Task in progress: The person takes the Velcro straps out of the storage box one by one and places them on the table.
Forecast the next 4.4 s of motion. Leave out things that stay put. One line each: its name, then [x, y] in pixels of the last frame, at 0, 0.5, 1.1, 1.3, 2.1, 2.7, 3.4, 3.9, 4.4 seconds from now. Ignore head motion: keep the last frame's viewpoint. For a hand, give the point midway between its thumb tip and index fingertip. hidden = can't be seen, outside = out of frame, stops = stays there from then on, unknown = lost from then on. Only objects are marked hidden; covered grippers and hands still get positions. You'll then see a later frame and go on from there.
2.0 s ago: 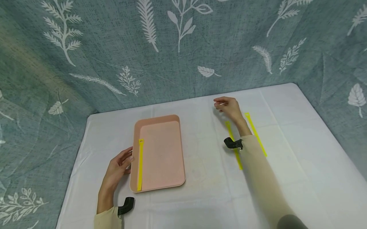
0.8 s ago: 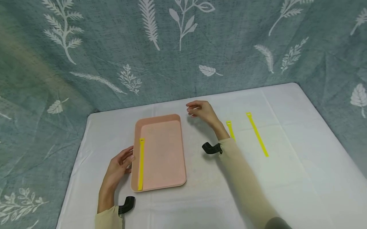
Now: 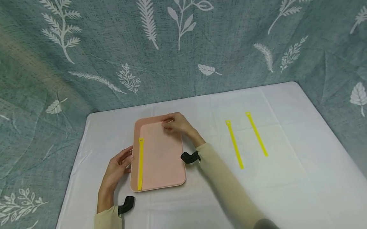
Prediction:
yellow Velcro strap: [140, 164] [140, 164] [140, 164] [140, 164] [142, 161] [150, 151] [164, 138] [179, 132] [187, 126]
right hand: [155, 122] [142, 133] [135, 139] [135, 140] [136, 136] [146, 128] [160, 117] [176, 111] [190, 107]

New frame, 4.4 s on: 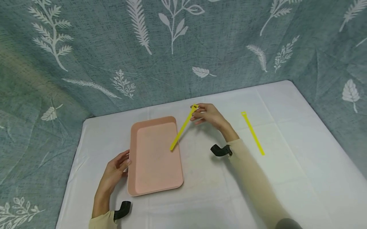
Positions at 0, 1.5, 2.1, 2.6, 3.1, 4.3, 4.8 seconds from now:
yellow Velcro strap: [183, 128] [227, 112] [249, 118] [259, 112] [272, 104] [280, 133] [271, 133]
right hand: [186, 110] [228, 94] [251, 97] [262, 95] [274, 90] [260, 113] [254, 114]

